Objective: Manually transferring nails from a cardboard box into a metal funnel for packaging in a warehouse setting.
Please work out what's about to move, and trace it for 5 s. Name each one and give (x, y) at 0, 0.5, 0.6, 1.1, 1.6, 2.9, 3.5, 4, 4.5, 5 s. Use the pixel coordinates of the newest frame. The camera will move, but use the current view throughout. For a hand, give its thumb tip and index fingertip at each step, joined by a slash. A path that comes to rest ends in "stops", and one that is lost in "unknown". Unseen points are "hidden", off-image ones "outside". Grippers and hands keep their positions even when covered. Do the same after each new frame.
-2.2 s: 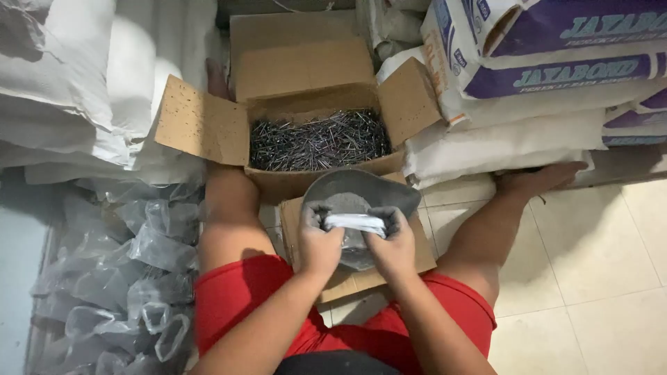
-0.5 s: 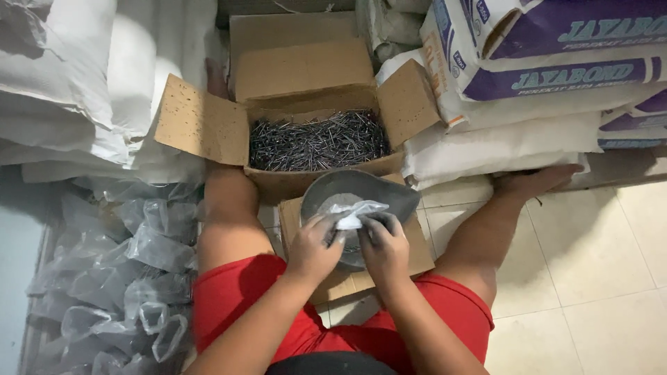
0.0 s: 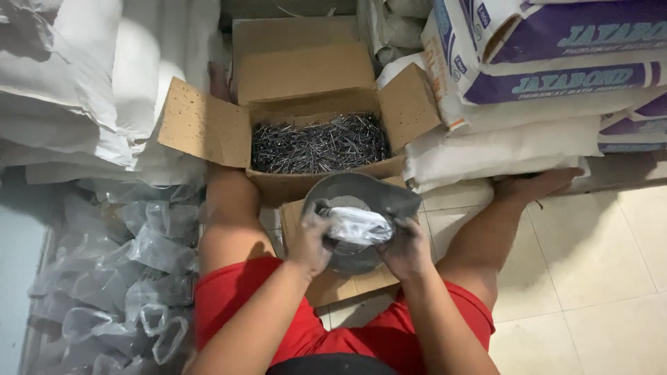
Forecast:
small clear plastic bag: (360, 226) (354, 218) (354, 216) (356, 224) (359, 224) (356, 230) (359, 227) (359, 243) stops
left hand: (349, 212)/(342, 202) (333, 222)/(340, 235) (340, 223)/(340, 235) (345, 226)/(329, 210) (348, 233)/(347, 228) (338, 227)/(339, 226) (341, 227)/(334, 210) (313, 191)/(309, 182) (317, 192)/(313, 187) (317, 192)/(314, 185)
right hand: (395, 218)/(391, 216) (370, 229)/(372, 232) (368, 229)/(371, 231) (376, 235)/(376, 229) (379, 233)/(374, 228) (377, 229)/(368, 226) (376, 229)/(376, 209) (356, 169)/(350, 150) (342, 177)/(346, 164) (341, 168)/(340, 163)

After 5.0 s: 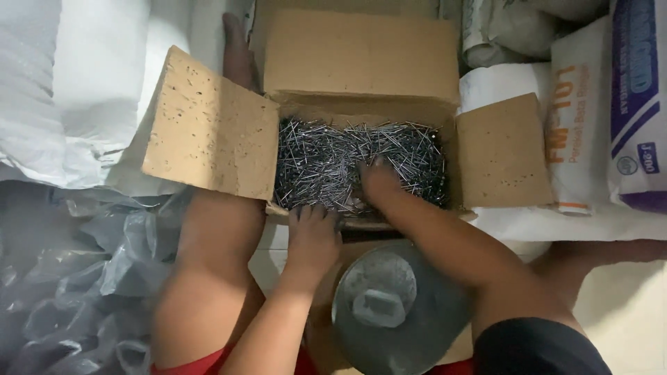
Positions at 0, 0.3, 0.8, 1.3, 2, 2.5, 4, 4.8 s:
handful of steel nails: hidden hidden hidden (413, 144) (360, 157) (357, 147) (356, 160) (361, 154)
left hand: (338, 231)/(335, 215) (339, 232)/(335, 218) (341, 229)/(337, 215) (345, 224)/(338, 207) (332, 124)/(344, 133) (351, 130)/(358, 133) (350, 127)/(355, 138) (341, 123)/(342, 130)
right hand: (365, 178)/(364, 169) (363, 174)/(365, 168) (382, 169)/(384, 164) (412, 149)/(419, 136) (374, 153)/(368, 153) (352, 162)/(359, 148) (366, 193)/(362, 171) (380, 156)/(393, 151)

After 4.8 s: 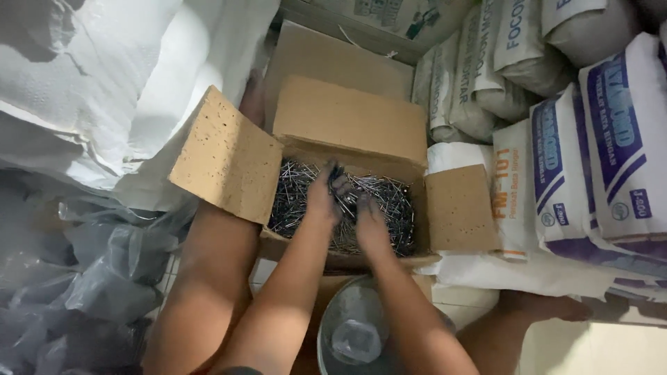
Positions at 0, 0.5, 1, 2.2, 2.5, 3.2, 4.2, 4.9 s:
handful of steel nails: (343, 190) (340, 192) (345, 194) (348, 199) (347, 196) (339, 192) (336, 195) (368, 264)
left hand: (333, 160)/(333, 166) (341, 169)/(345, 182) (361, 177)/(347, 176) (349, 191)/(360, 184) (350, 183)/(350, 170) (347, 173)/(331, 174) (331, 160)/(334, 167) (388, 241)/(389, 273)
right hand: (358, 194)/(367, 194) (353, 218)/(353, 212) (359, 197)/(348, 200) (362, 190)/(343, 196) (357, 205)/(340, 201) (327, 229)/(345, 202) (346, 213)/(343, 200) (375, 263)/(359, 269)

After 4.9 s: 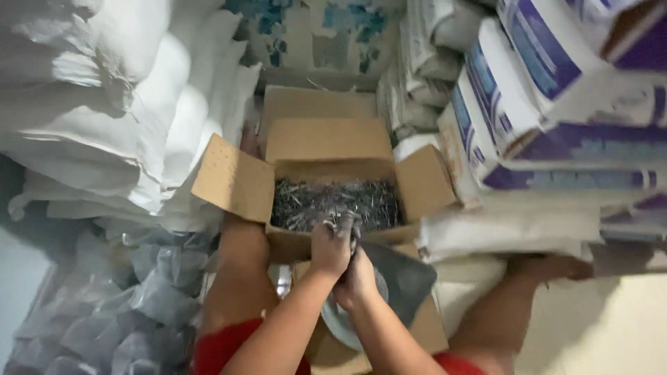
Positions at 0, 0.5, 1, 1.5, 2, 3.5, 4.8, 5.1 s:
handful of steel nails: (345, 229) (359, 273) (374, 290) (366, 286) (364, 267) (348, 301) (339, 294) (326, 294)
left hand: (353, 206)/(361, 231) (345, 236)/(366, 244) (374, 263)/(388, 264) (366, 266)/(382, 264) (377, 269)/(358, 237) (355, 298)/(355, 325) (359, 298)/(354, 293) (324, 267)/(327, 277)
right hand: (353, 230)/(341, 235) (365, 266)/(360, 289) (364, 280)/(359, 295) (358, 284)/(348, 286) (373, 265)/(362, 275) (361, 297)/(350, 293) (361, 285)/(338, 283) (357, 267)/(338, 292)

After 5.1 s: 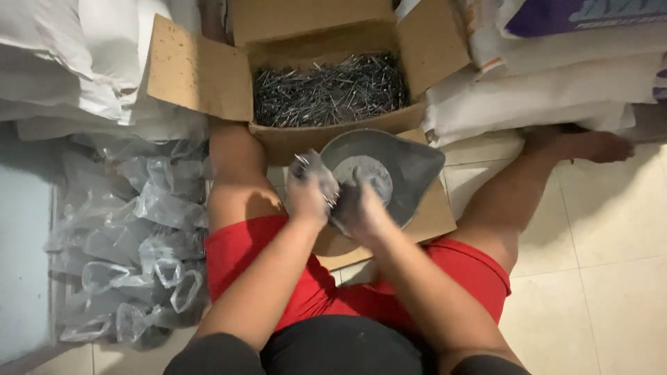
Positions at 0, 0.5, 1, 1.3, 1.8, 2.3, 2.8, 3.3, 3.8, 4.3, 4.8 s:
small clear plastic bag: (367, 183) (361, 195) (363, 166) (364, 173) (365, 167) (359, 170) stops
handful of steel nails: (320, 185) (328, 270) (345, 286) (335, 278) (319, 251) (331, 227) (336, 230) (344, 246) (339, 247) (347, 252) (344, 252)
left hand: (313, 159)/(318, 168) (339, 232)/(331, 253) (363, 291)/(359, 285) (352, 251)/(342, 267) (309, 209)/(328, 232) (316, 192)/(321, 196) (341, 217)/(345, 231) (349, 227)/(357, 234) (349, 232)/(350, 240) (352, 240)/(361, 235) (351, 241)/(360, 239)
right hand: (348, 151)/(330, 180) (372, 185)/(371, 176) (367, 192)/(369, 186) (359, 201)/(363, 207) (361, 198)/(364, 192) (342, 238)/(349, 229) (339, 267)/(351, 191) (344, 275)/(337, 211) (344, 280)/(328, 223) (341, 280)/(328, 239) (341, 280)/(327, 237)

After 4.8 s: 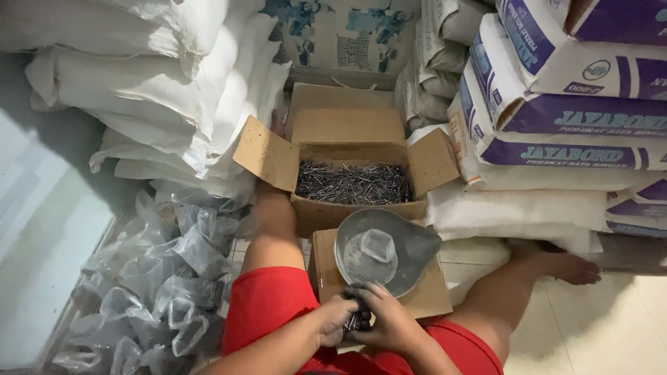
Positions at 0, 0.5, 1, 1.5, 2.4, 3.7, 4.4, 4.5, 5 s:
small clear plastic bag: (377, 246) (377, 246) (373, 254) (375, 263) (374, 261) (365, 257) (368, 248) stops
handful of steel nails: (356, 314) (355, 310) (352, 268) (356, 260) (364, 245) (339, 269) (356, 275) stops
left hand: (361, 308)/(370, 308) (358, 295)/(366, 301) (361, 274)/(351, 268) (360, 267)/(359, 264) (371, 257)/(358, 255) (338, 232)/(350, 256) (370, 265)/(369, 271) (369, 274)/(369, 274) (370, 267)/(369, 269)
right hand: (353, 335)/(347, 292) (354, 326)/(352, 279) (384, 288)/(380, 265) (386, 282)/(386, 276) (376, 279)/(382, 268) (375, 256)/(378, 249) (355, 295)/(369, 242) (369, 278)/(382, 241) (383, 267)/(386, 253)

